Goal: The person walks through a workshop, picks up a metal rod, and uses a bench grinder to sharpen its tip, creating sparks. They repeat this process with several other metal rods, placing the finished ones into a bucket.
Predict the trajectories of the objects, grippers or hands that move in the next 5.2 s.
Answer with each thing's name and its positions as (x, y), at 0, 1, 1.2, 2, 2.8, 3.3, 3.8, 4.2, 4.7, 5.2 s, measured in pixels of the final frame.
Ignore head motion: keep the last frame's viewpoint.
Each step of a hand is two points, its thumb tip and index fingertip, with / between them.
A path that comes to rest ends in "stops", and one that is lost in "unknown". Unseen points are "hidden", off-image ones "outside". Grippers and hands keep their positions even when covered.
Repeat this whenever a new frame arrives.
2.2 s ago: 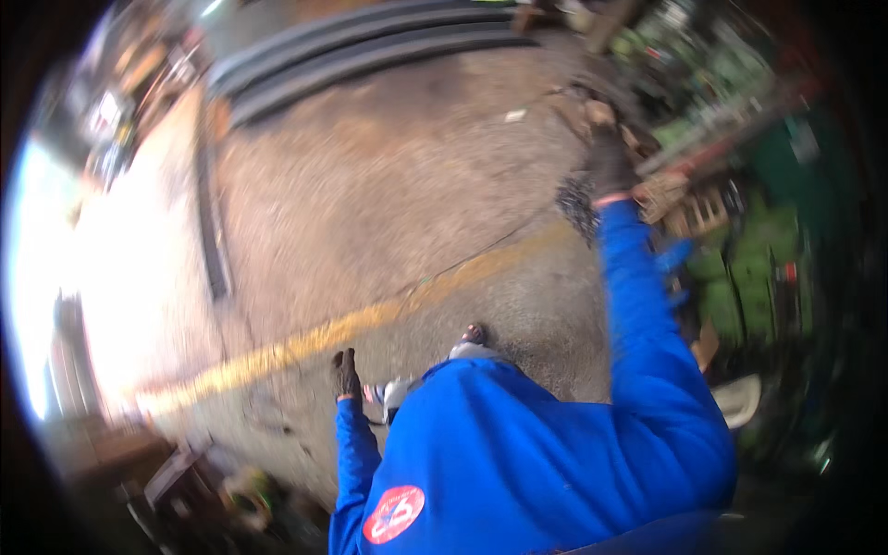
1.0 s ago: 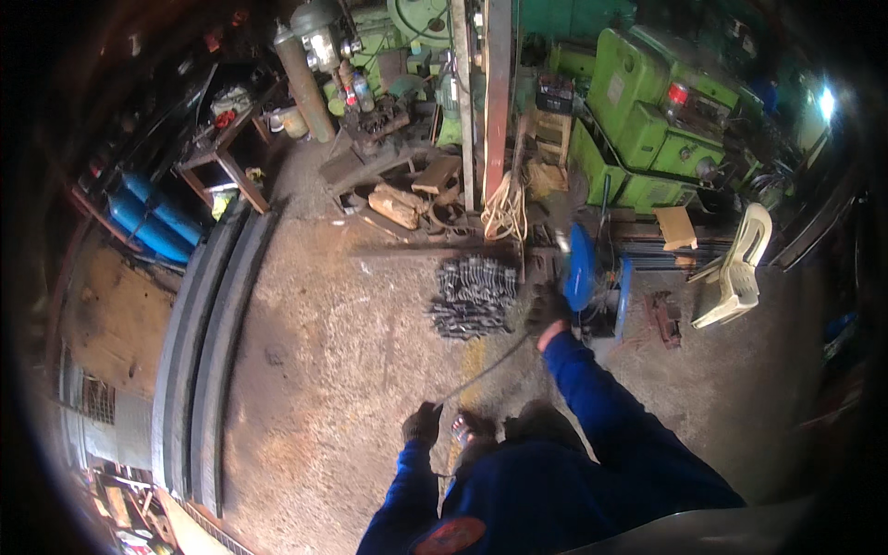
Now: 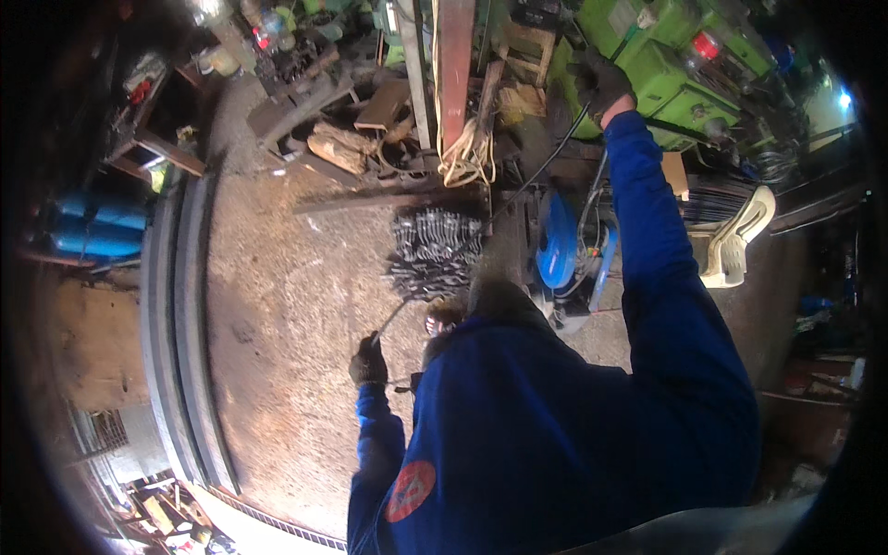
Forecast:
black extension cord with socket block: (493, 218) (475, 114) (464, 106) (441, 170) (445, 129) (454, 136) (460, 150) (451, 116) (456, 134) (447, 150)
left hand: (378, 341)/(375, 339) (402, 275)/(394, 282) (415, 258)/(404, 269) (406, 303)/(404, 296) (410, 310)/(406, 316) (406, 309)/(402, 316) (409, 328)/(406, 321) (413, 312)/(404, 313) (419, 298)/(413, 304) (411, 297)/(406, 300)
right hand: (589, 52)/(577, 53) outside outside (495, 52)/(489, 57) (458, 21)/(449, 25) (452, 27)/(452, 31) (454, 19)/(448, 17) outside outside outside

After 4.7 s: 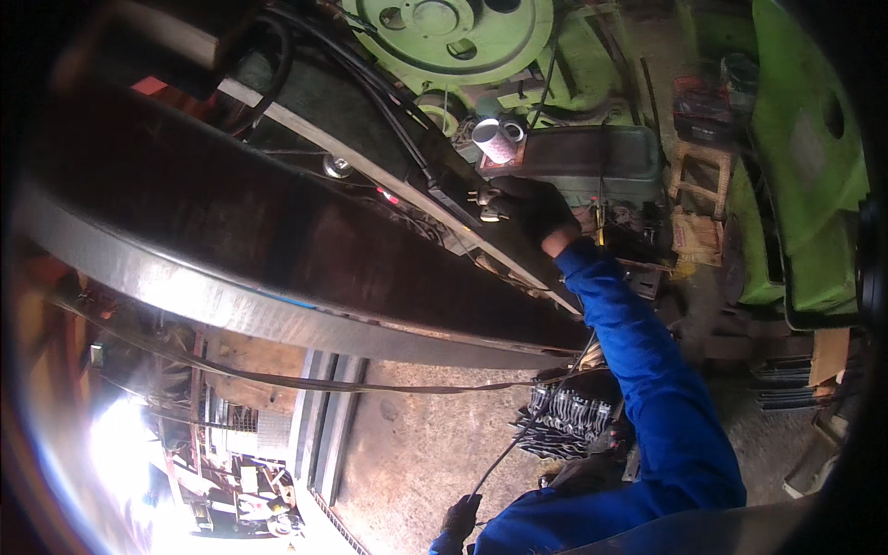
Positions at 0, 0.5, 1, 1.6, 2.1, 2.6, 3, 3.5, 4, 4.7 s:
black extension cord with socket block: (534, 416) (517, 433) (510, 437) (551, 387) (546, 371) (504, 375) (513, 383) (495, 397) (484, 400) (491, 444)
left hand: (480, 502)/(479, 498) (480, 494)/(481, 490) (477, 482)/(481, 475) (495, 478)/(500, 472) (462, 457)/(470, 453) (442, 467)/(449, 463) (454, 482)/(458, 479) (455, 497)/(452, 497) (450, 497)/(443, 495) (470, 504)/(472, 491)
right hand: (497, 205)/(492, 186) (493, 194)/(494, 184) (476, 194)/(487, 185) (607, 283)/(600, 262) (623, 279)/(627, 259) (602, 298)/(596, 289) (529, 218)/(531, 207) (474, 213)/(471, 201) (512, 226)/(515, 221) (619, 189)/(621, 171)

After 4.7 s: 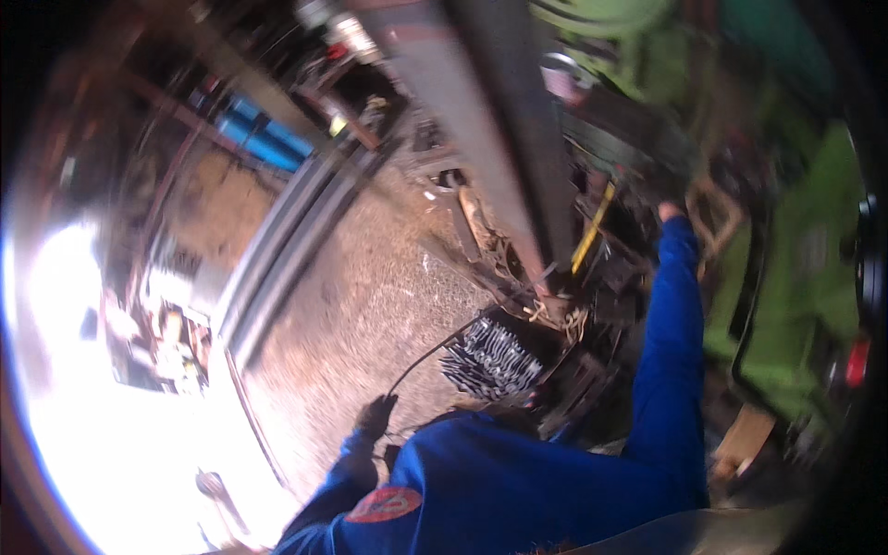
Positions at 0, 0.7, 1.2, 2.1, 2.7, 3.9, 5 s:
black extension cord with socket block: (430, 351) (471, 329) (480, 298) (478, 309) (479, 309) (456, 336) (394, 457)
thin yellowish power cord with white plug: hidden hidden (532, 111) (643, 254) (643, 154) (643, 154) hidden
left hand: (390, 406)/(395, 393) (417, 404)/(418, 396) (404, 377)/(402, 378) (398, 390)/(397, 392) (396, 387)/(396, 388) (406, 392)/(413, 380) (425, 463)/(421, 467)
right hand: (648, 170)/(655, 159) (565, 128)/(573, 116) (530, 118)/(538, 110) (698, 253)/(700, 251) (710, 97)/(706, 87) (567, 104)/(556, 116) (557, 250)/(559, 246)

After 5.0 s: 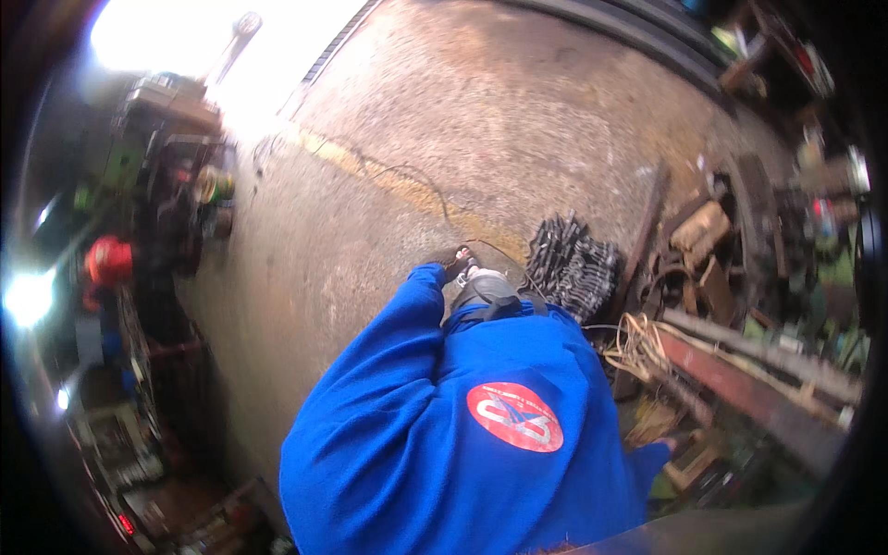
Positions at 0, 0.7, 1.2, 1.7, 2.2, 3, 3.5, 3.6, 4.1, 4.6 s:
black extension cord with socket block: (451, 222) (383, 149) stops
left hand: (466, 265)/(452, 256) (384, 237)/(387, 246) (387, 319)/(389, 329) (245, 223)/(248, 228) (289, 289)/(294, 298) (233, 237)/(237, 243) (227, 206)/(231, 210) (217, 196)/(222, 200) (202, 201)/(206, 206) (237, 194)/(241, 197)
right hand: (709, 362)/(709, 358) (603, 176)/(614, 176) (499, 175)/(512, 171) (376, 119)/(384, 114) (314, 120)/(334, 114) (252, 119)/(263, 118) (285, 121)/(293, 115) (285, 127)/(296, 125) (267, 145)/(275, 141) (273, 163)/(283, 160)

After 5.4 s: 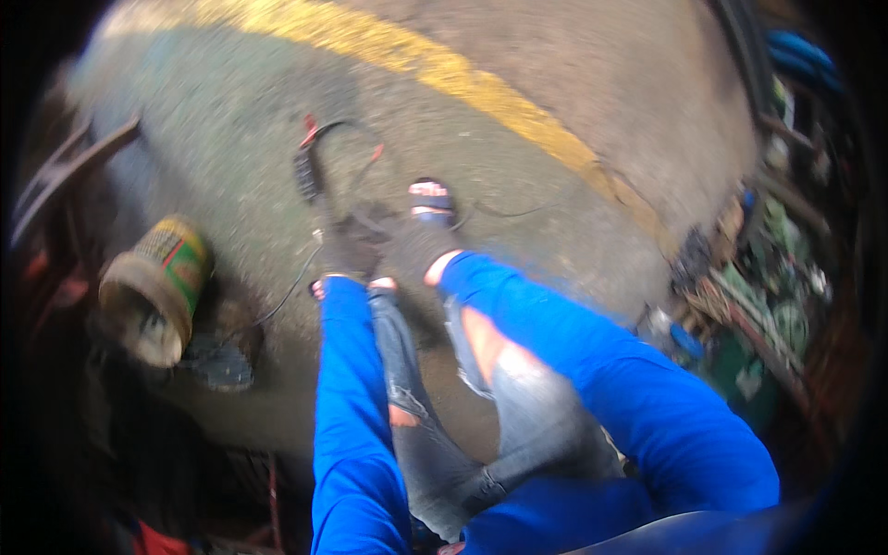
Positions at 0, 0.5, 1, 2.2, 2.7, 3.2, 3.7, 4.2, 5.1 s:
black extension cord with socket block: (451, 226) (410, 233) (417, 163) (434, 229) (423, 127) (440, 113) (401, 118) (458, 159) (472, 120)
left hand: (326, 204)/(360, 198) (179, 210)/(187, 184) (259, 226)/(272, 220) (361, 375)/(338, 356) (486, 442)/(458, 407) (478, 374)/(474, 355) (394, 398)/(396, 386) (439, 321)/(449, 315) (449, 295)/(451, 296)
right hand: (386, 252)/(371, 232) (545, 294)/(537, 271) (596, 381)/(595, 375) outside (274, 203)/(313, 220) (210, 214)/(207, 196) (327, 173)/(320, 167) (326, 167)/(325, 159) (331, 134)/(318, 134)

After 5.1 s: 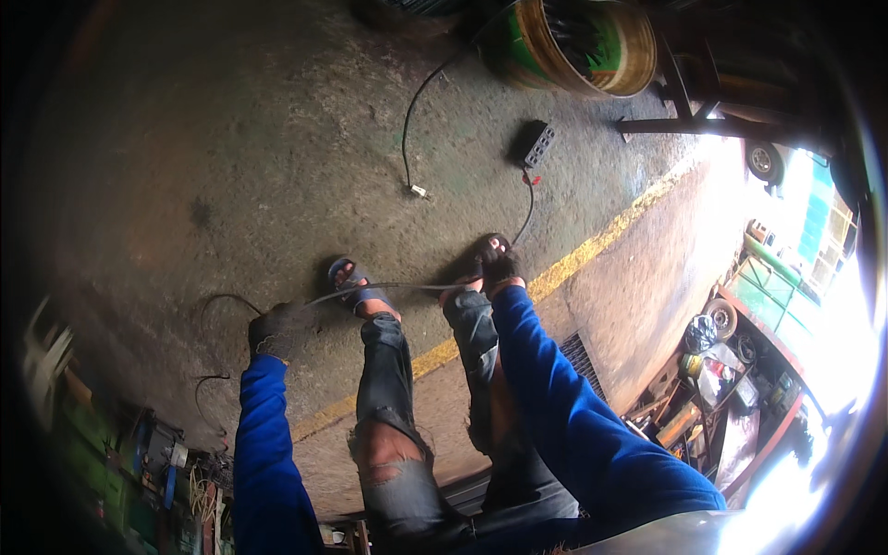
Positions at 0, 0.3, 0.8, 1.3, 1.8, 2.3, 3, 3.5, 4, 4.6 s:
black extension cord with socket block: (368, 287) (342, 292) (286, 188) (245, 222) (273, 291) (286, 377) (412, 469) (435, 433) (443, 411) (463, 406)
left hand: (306, 314)/(297, 309) (268, 320)/(259, 311) (382, 309)/(367, 289) (340, 280)/(320, 281) (298, 273)/(294, 260) (347, 370)/(337, 368) (395, 498)/(392, 502) (450, 481)/(427, 481) (464, 436)/(439, 431) (449, 444)/(424, 441)
right hand: (483, 265)/(485, 250) (469, 260)/(477, 256) (416, 183)/(416, 173) (443, 159)/(457, 152) (460, 202)/(466, 182) (373, 307)/(376, 299) (471, 317)/(472, 305) (485, 366)/(484, 358) (448, 417)/(446, 412) (486, 394)/(483, 381)

